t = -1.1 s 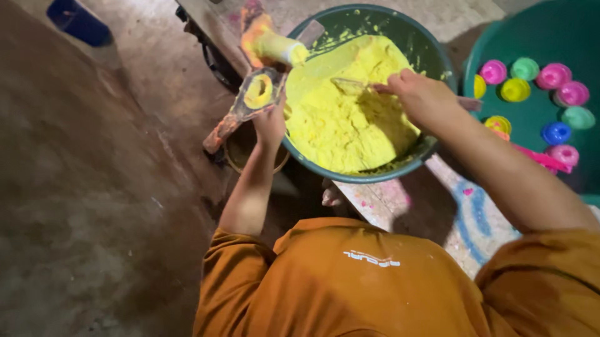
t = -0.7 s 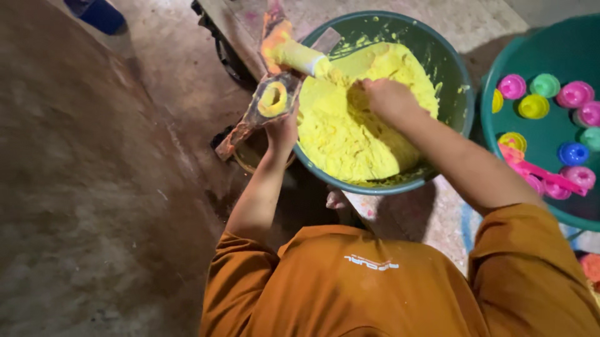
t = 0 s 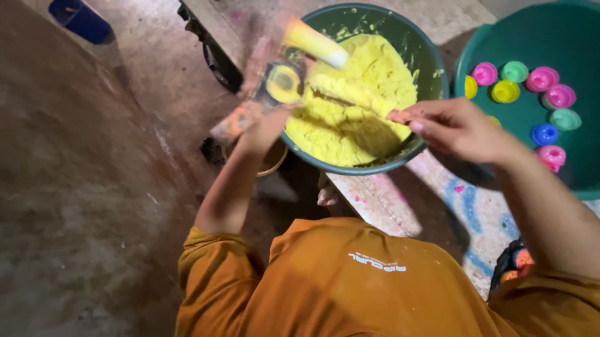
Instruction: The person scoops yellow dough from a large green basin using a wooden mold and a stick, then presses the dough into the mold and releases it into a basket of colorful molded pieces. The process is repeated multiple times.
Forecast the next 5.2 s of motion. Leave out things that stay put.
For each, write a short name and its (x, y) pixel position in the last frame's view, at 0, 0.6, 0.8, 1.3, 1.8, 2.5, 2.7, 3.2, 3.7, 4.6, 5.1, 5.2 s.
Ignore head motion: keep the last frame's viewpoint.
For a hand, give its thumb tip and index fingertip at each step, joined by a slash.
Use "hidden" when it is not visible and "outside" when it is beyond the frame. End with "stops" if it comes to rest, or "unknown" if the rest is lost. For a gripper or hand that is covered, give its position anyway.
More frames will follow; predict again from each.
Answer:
wooden dough press with brass nozzle: (281, 73) (355, 122) (352, 127) (357, 130) (322, 96) (344, 80) (310, 50) (434, 154) (414, 205) outside outside outside
wooden scooping stick: (398, 116) (447, 150) (460, 146) (463, 158) (431, 127) (385, 147) (391, 153) (396, 93) stops
black basket of colorful molded pieces: (516, 267) (516, 267) (516, 267) (516, 267) (516, 267) (516, 267) (516, 267) (516, 267) (516, 267) (516, 267) outside outside
left hand: (298, 92)/(275, 61) (355, 143)/(360, 115) (358, 127)/(358, 97) (357, 126)/(351, 85) (339, 105)/(317, 71) (352, 82)/(364, 55) (323, 76)/(301, 47) (396, 186)/(413, 165) (405, 225)/(422, 201) (481, 278)/(491, 263) (505, 295)/(512, 274) (508, 295)/(513, 275)
right hand: (413, 128)/(397, 120) (429, 166)/(417, 148) (456, 162)/(449, 153) (457, 170)/(451, 157) (436, 141)/(434, 123) (392, 153)/(389, 135) (403, 161)/(396, 146) (533, 112)/(505, 53) (436, 225)/(442, 197) outside outside outside

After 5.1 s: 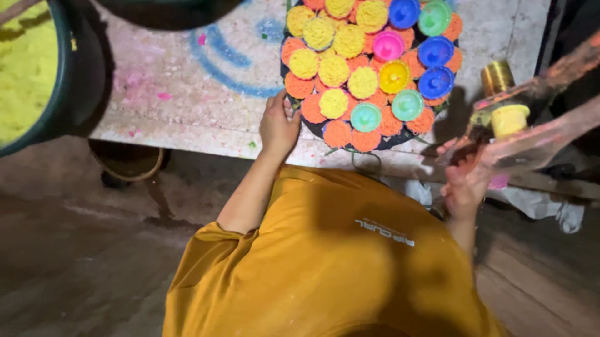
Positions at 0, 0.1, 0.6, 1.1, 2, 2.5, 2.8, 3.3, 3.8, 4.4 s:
wooden dough press with brass nozzle: (511, 120) (504, 120) (459, 95) (456, 87) (357, 87) (360, 53) (349, 48) (344, 46) (349, 42) (369, 29)
black basket of colorful molded pieces: (370, 64) (371, 63) (374, 42) (357, 28) stops
left hand: (298, 112)/(287, 91) (299, 111)/(286, 91) (286, 59)/(281, 36) (332, 88)/(332, 76) outside outside outside outside outside outside
right hand: (449, 171)/(466, 141) (443, 169)/(458, 140) (408, 147)/(419, 116) (405, 144)/(419, 114) (413, 116)/(365, 128) (418, 83)/(399, 118) (387, 78)/(387, 116) (381, 74)/(381, 112) (383, 68)/(383, 109) (397, 57)/(391, 88)

